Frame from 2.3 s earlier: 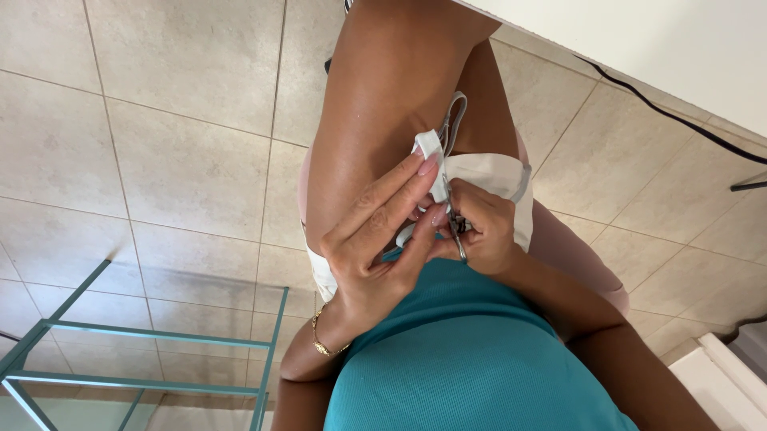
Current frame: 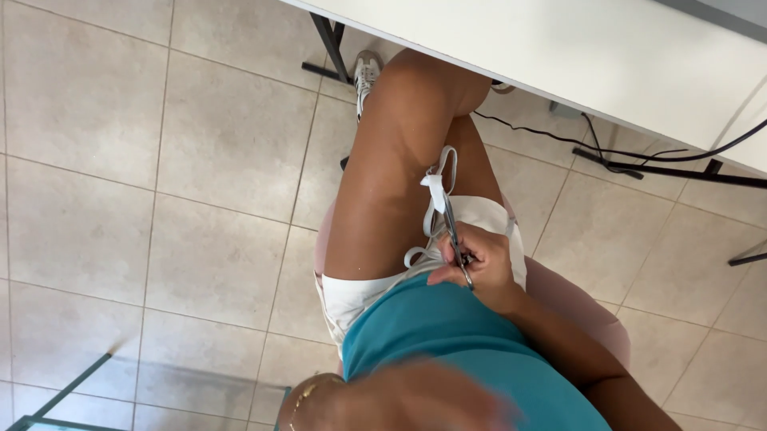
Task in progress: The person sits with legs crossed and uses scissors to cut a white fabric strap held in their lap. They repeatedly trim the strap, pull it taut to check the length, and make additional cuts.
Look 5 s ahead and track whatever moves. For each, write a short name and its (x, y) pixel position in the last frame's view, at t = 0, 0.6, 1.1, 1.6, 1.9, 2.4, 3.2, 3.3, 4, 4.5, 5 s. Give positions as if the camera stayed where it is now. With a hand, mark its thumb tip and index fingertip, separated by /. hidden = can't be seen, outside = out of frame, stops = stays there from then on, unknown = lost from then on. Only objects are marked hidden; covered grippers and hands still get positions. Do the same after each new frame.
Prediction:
metal scissors: (452, 233) (435, 251) (436, 258) (431, 266) (433, 269) (435, 273) stops
white fabric strap: (436, 194) (408, 220) (406, 226) (404, 242) (404, 244) (413, 246) (410, 246) (406, 246) (409, 250) stops
left hand: outside/(456, 411) (415, 232)/(401, 196) (416, 244)/(383, 190) (414, 260)/(379, 205) (420, 264)/(379, 206) (424, 268)/(394, 211) (422, 267)/(388, 205) (419, 263)/(385, 203) (423, 266)/(387, 207) (421, 267)/(387, 208) (428, 272)/(393, 213)
right hand: (428, 280)/(454, 265) (421, 309)/(447, 288) (417, 299)/(443, 263) (421, 320)/(447, 275) (427, 320)/(455, 284) (431, 330)/(447, 279) (431, 322)/(458, 287) (430, 321)/(458, 288) (430, 324)/(458, 287) (430, 329)/(450, 279) (433, 324)/(460, 286)

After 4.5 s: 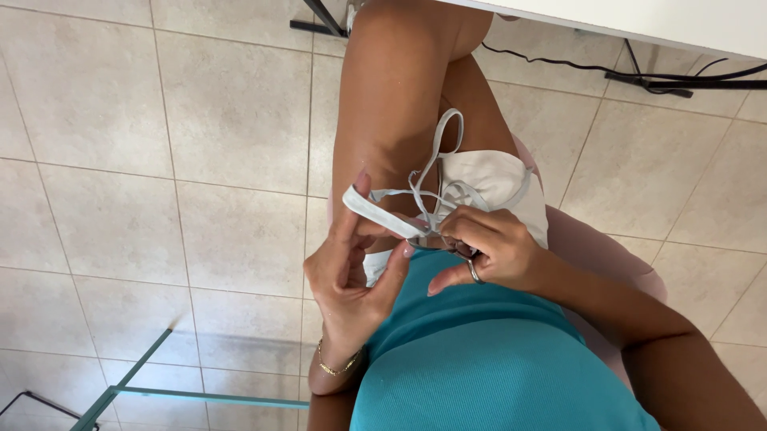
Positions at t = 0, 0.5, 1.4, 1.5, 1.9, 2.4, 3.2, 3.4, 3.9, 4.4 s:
left hand: (407, 240)/(358, 181) (416, 244)/(366, 185) (410, 243)/(361, 184) (411, 244)/(360, 184) (415, 244)/(362, 182) (420, 243)/(376, 188) (420, 245)/(369, 190) (417, 245)/(365, 189) stops
right hand: (431, 298)/(449, 244) (435, 292)/(462, 250) (431, 299)/(448, 245) (432, 299)/(455, 250) (437, 292)/(463, 251) (436, 296)/(460, 249) (434, 296)/(456, 243) (433, 295)/(453, 242) (442, 291)/(468, 250) (444, 288)/(465, 242)

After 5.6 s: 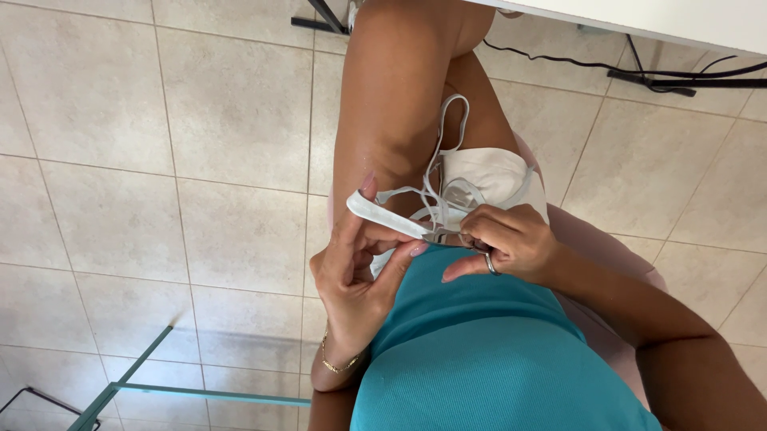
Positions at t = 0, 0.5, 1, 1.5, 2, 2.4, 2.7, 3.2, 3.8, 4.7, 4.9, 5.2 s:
metal scissors: (447, 238) (447, 239) (446, 243) (448, 241) (448, 241) (450, 242) (447, 243) (446, 244) (449, 246) (461, 233) stops
left hand: (421, 242)/(364, 182) (419, 241)/(360, 181) (420, 246)/(362, 186) (422, 247)/(366, 190) (428, 249)/(372, 188) (433, 253)/(371, 185) (420, 243)/(358, 178) (421, 247)/(361, 181) (424, 249)/(365, 181) (426, 235)/(361, 164) (426, 233)/(361, 164) (434, 239)/(367, 171)
right hand: (446, 285)/(475, 245) (447, 282)/(470, 240) (447, 294)/(470, 245) (452, 292)/(476, 248) (452, 295)/(473, 246) (453, 289)/(481, 246) (450, 287)/(476, 246) (450, 293)/(472, 247) (453, 295)/(474, 247) (466, 295)/(483, 258) (472, 303)/(478, 257) (467, 301)/(476, 254)

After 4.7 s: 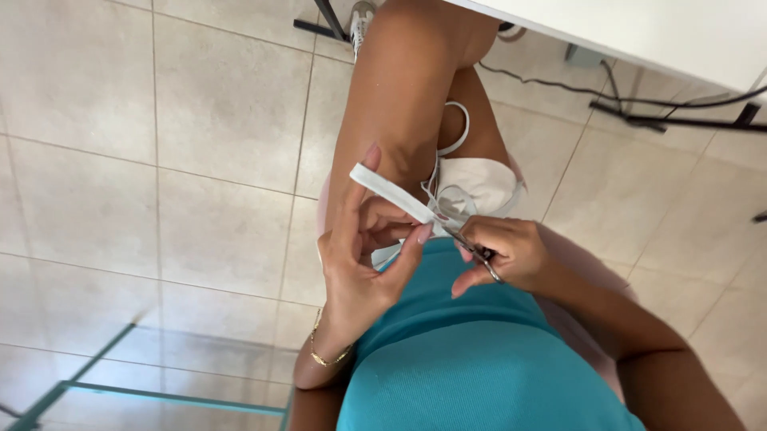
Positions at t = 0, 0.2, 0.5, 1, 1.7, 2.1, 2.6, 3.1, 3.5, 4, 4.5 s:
metal scissors: (455, 236) (458, 232) (460, 235) (462, 231) (447, 183) (576, 126) (716, 139) outside outside outside (519, 255)
white fabric strap: (404, 200) (403, 200) (409, 205) (410, 205) (358, 171) (290, 160) (347, 164) (398, 170) (421, 182) (386, 191) (358, 277)
left hand: (427, 229)/(371, 154) (428, 227)/(371, 153) (435, 234)/(377, 160) (440, 237)/(379, 158) (353, 175)/(280, 98) (110, 156)/(43, 132) (49, 167)/(37, 176) (83, 172)/outside (74, 196)/outside (129, 193)/(32, 165) (383, 297)/(319, 221)
right hand: (456, 296)/(475, 261) (463, 304)/(470, 259) (458, 301)/(469, 256) (459, 291)/(480, 259) (422, 228)/(432, 200) (533, 172)/(545, 164) (644, 159)/(664, 161) (760, 159)/outside outside (763, 178)/outside (453, 273)/(481, 257)

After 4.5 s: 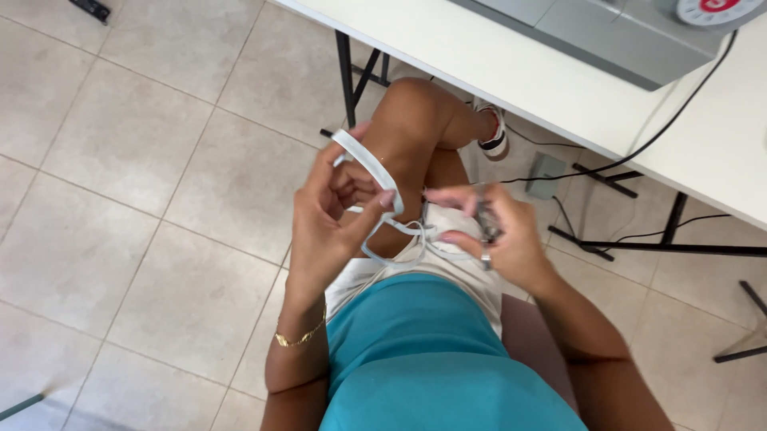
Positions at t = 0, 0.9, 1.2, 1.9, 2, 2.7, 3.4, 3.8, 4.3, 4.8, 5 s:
metal scissors: (485, 218) (490, 216) (454, 232) (443, 250) (444, 252) (445, 259) (442, 246) stops
white fabric strap: (379, 174) (407, 194) (410, 199) (409, 208) (409, 209) (403, 218) (406, 200) (404, 183) (402, 165) stops
left hand: (393, 192)/(364, 126) (426, 222)/(399, 143) (437, 235)/(395, 143) (435, 237)/(385, 157) (437, 240)/(384, 161) (432, 251)/(377, 172) (432, 232)/(397, 160) (432, 216)/(399, 148) (427, 193)/(394, 131) stops
right hand: (437, 239)/(459, 217) (434, 247)/(471, 231) (441, 294)/(452, 236) (427, 304)/(452, 239) (427, 305)/(453, 240) (434, 301)/(467, 261) (440, 296)/(461, 245) (437, 282)/(468, 247) (434, 275)/(464, 239) (434, 276)/(465, 244) (435, 276)/(468, 246)

